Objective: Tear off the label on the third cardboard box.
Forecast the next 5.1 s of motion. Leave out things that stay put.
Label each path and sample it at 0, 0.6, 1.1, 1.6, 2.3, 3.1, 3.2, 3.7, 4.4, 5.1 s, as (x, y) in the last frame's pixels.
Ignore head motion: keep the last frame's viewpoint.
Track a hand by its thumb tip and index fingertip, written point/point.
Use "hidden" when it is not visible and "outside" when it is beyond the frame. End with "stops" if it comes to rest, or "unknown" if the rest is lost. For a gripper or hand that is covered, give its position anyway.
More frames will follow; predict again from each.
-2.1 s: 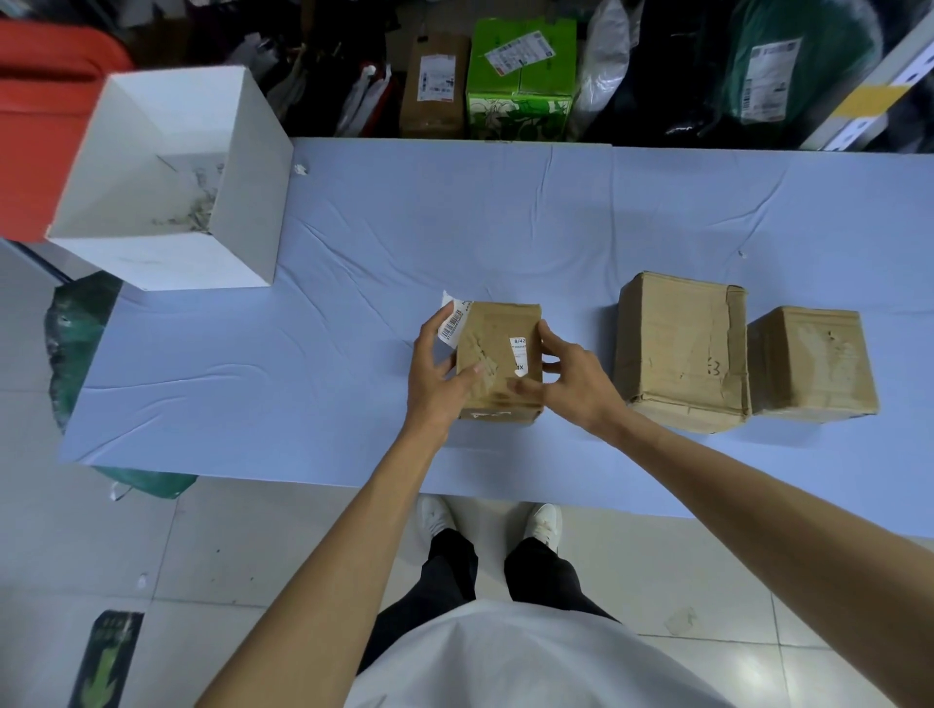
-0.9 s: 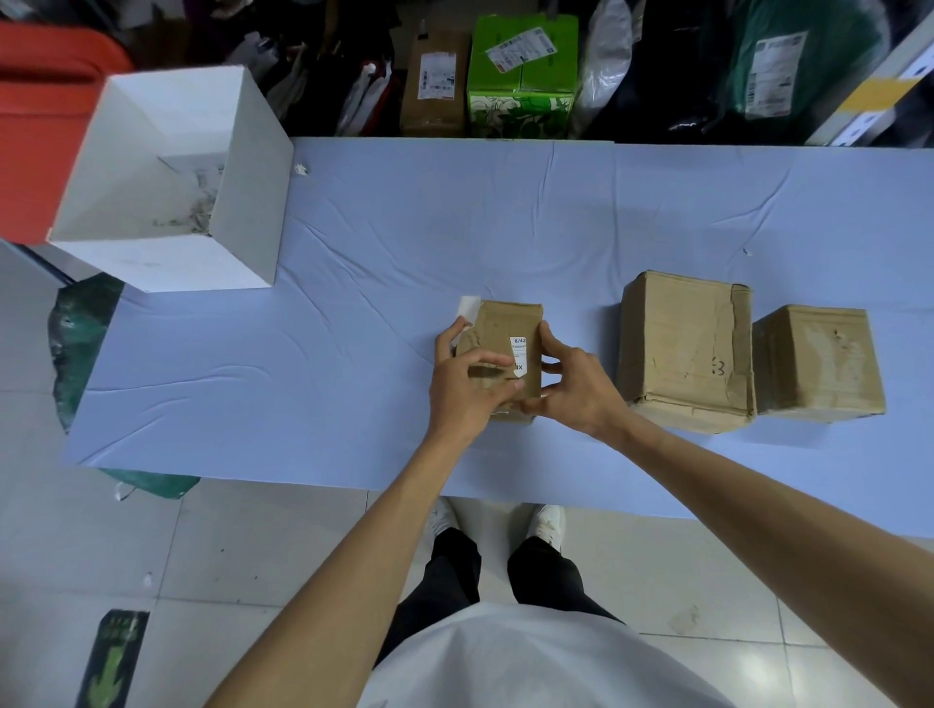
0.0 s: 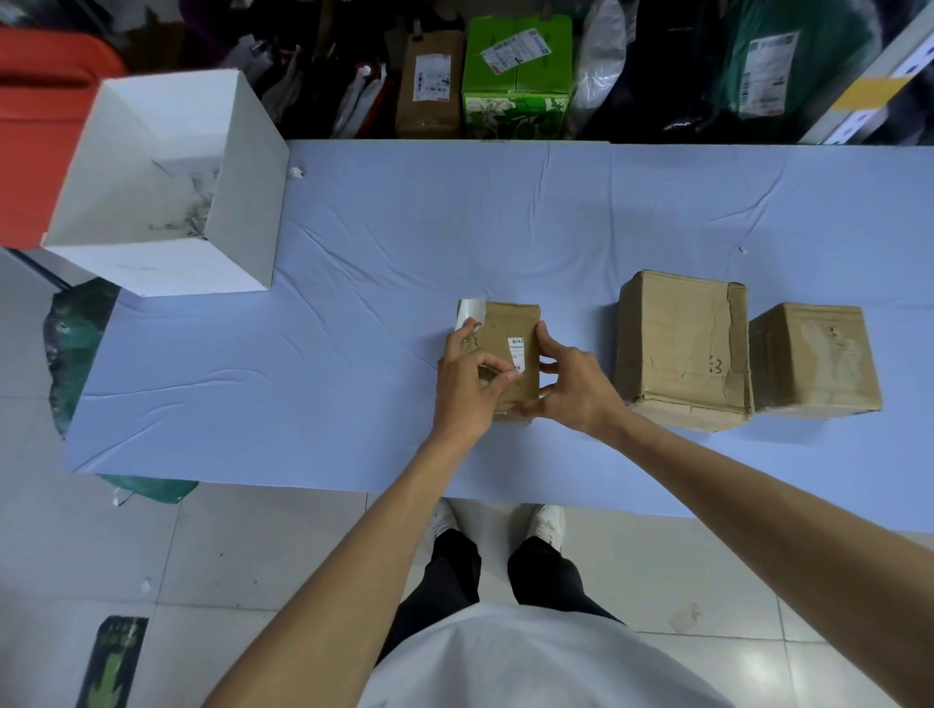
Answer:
white barcode label: (470, 312) (470, 312) (469, 313) (469, 314) (469, 315) (469, 314) (468, 315) (469, 320) (436, 313) (450, 333)
small white label strip: (517, 353) (517, 351) (517, 350) (516, 349) (516, 347) (509, 347) (516, 357) (504, 327) (392, 312) (459, 326)
left hand: (518, 371)/(517, 370) (514, 369)/(512, 369) (513, 370)/(509, 368) (508, 367)/(507, 367) (511, 365)/(509, 367) (511, 366)/(506, 369) (511, 370)/(507, 371) (482, 354)/(477, 355) (425, 329)/(418, 331) (458, 357)/(453, 360)
right hand: (510, 412)/(539, 319) (511, 413)/(538, 321) (511, 416)/(540, 322) (512, 416)/(539, 321) (512, 416)/(544, 321) (511, 418)/(542, 319) (511, 420)/(541, 321) (513, 420)/(547, 325) (516, 419)/(549, 326) (492, 407)/(553, 297)

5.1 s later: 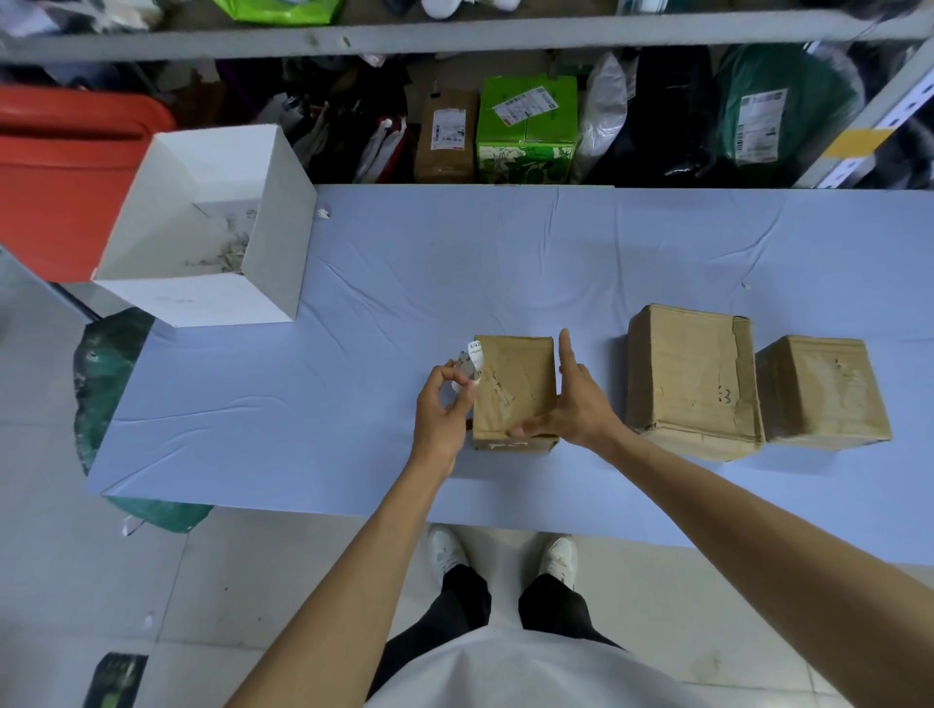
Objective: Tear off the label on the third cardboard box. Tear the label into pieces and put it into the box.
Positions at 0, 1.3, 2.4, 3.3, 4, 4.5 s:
white barcode label: (467, 361) (471, 344) (477, 349) (466, 352) (487, 335) (500, 326)
small white label strip: (476, 353) (497, 353) (506, 356) hidden hidden hidden
left hand: (475, 383)/(470, 386) (488, 381)/(469, 347) (502, 382)/(476, 341) (475, 372)/(460, 340) (469, 331)/(473, 320) (486, 325)/(493, 313)
right hand: (506, 432)/(565, 327) (497, 405)/(551, 347) (503, 380)/(559, 350) (550, 367)/(557, 333) (514, 338)/(511, 292) (509, 329)/(516, 323)

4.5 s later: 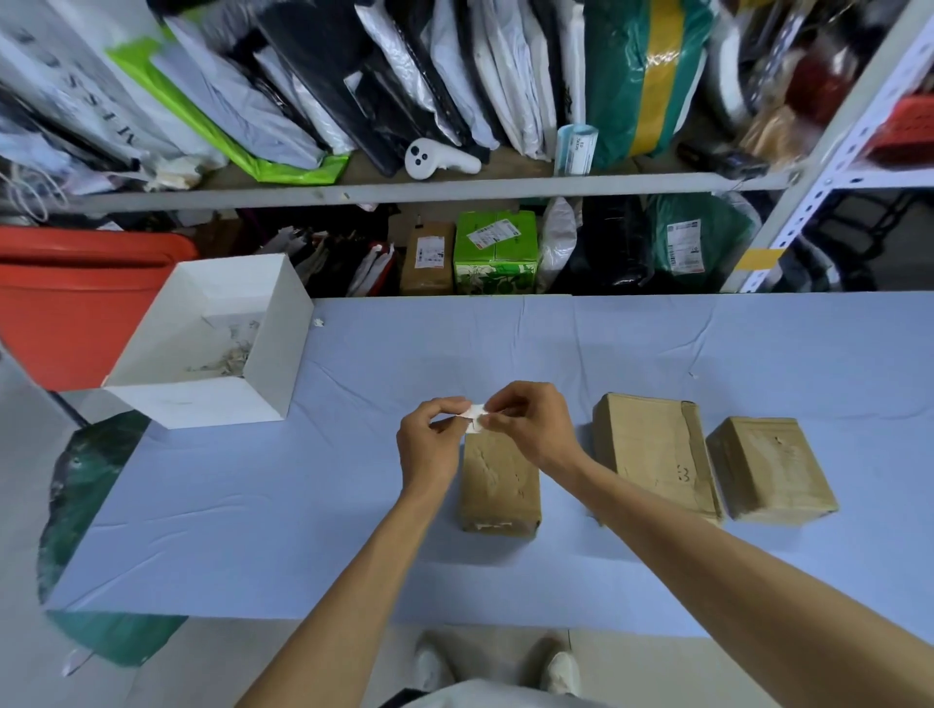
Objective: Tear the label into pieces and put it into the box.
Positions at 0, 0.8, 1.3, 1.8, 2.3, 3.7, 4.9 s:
white barcode label: (474, 416) (488, 402) (482, 398) (485, 398) (494, 399) (498, 420) (513, 412)
left hand: (462, 416)/(468, 405) (494, 403)/(489, 395) (476, 388)/(461, 377) (475, 393)/(470, 386) (496, 393)/(480, 398) (506, 426)/(499, 412) (515, 415)/(512, 407)
right hand: (482, 419)/(487, 413) (496, 404)/(492, 402) (481, 393)/(482, 393) (497, 397)/(494, 396) (503, 400)/(489, 403) (505, 414)/(503, 422) (514, 412)/(512, 412)

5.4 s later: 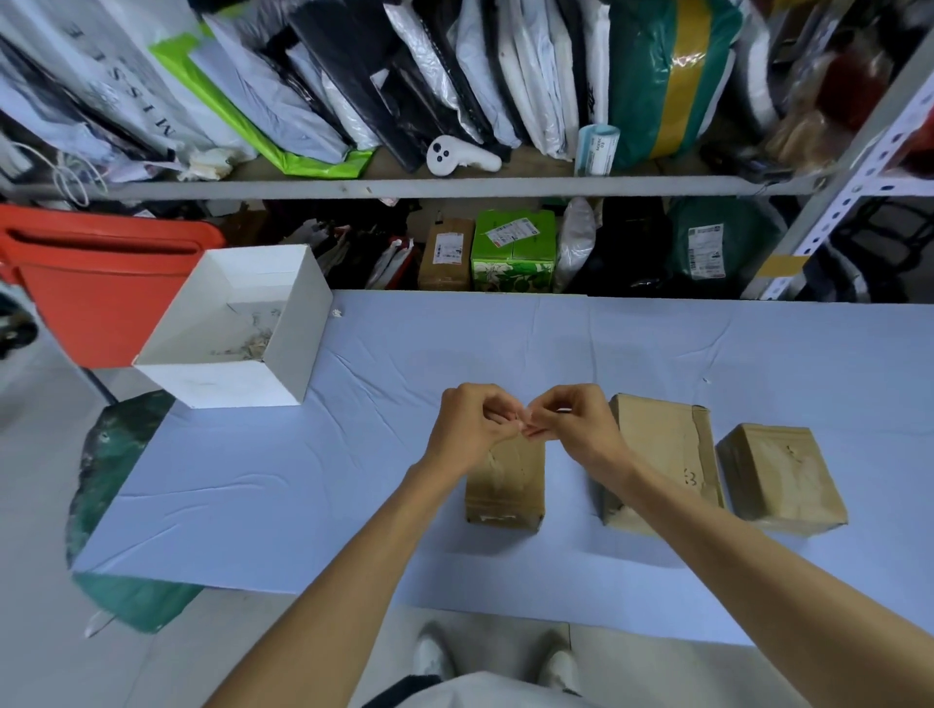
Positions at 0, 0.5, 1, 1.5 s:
white barcode label: (524, 423) (490, 415) hidden hidden
left hand: (522, 424)/(526, 413) (495, 432)/(487, 422) (377, 461)/(373, 441) (253, 451)/(247, 435)
right hand: (525, 412)/(527, 420) (499, 421)/(500, 420) (400, 438)/(398, 433) (289, 442)/(279, 429)

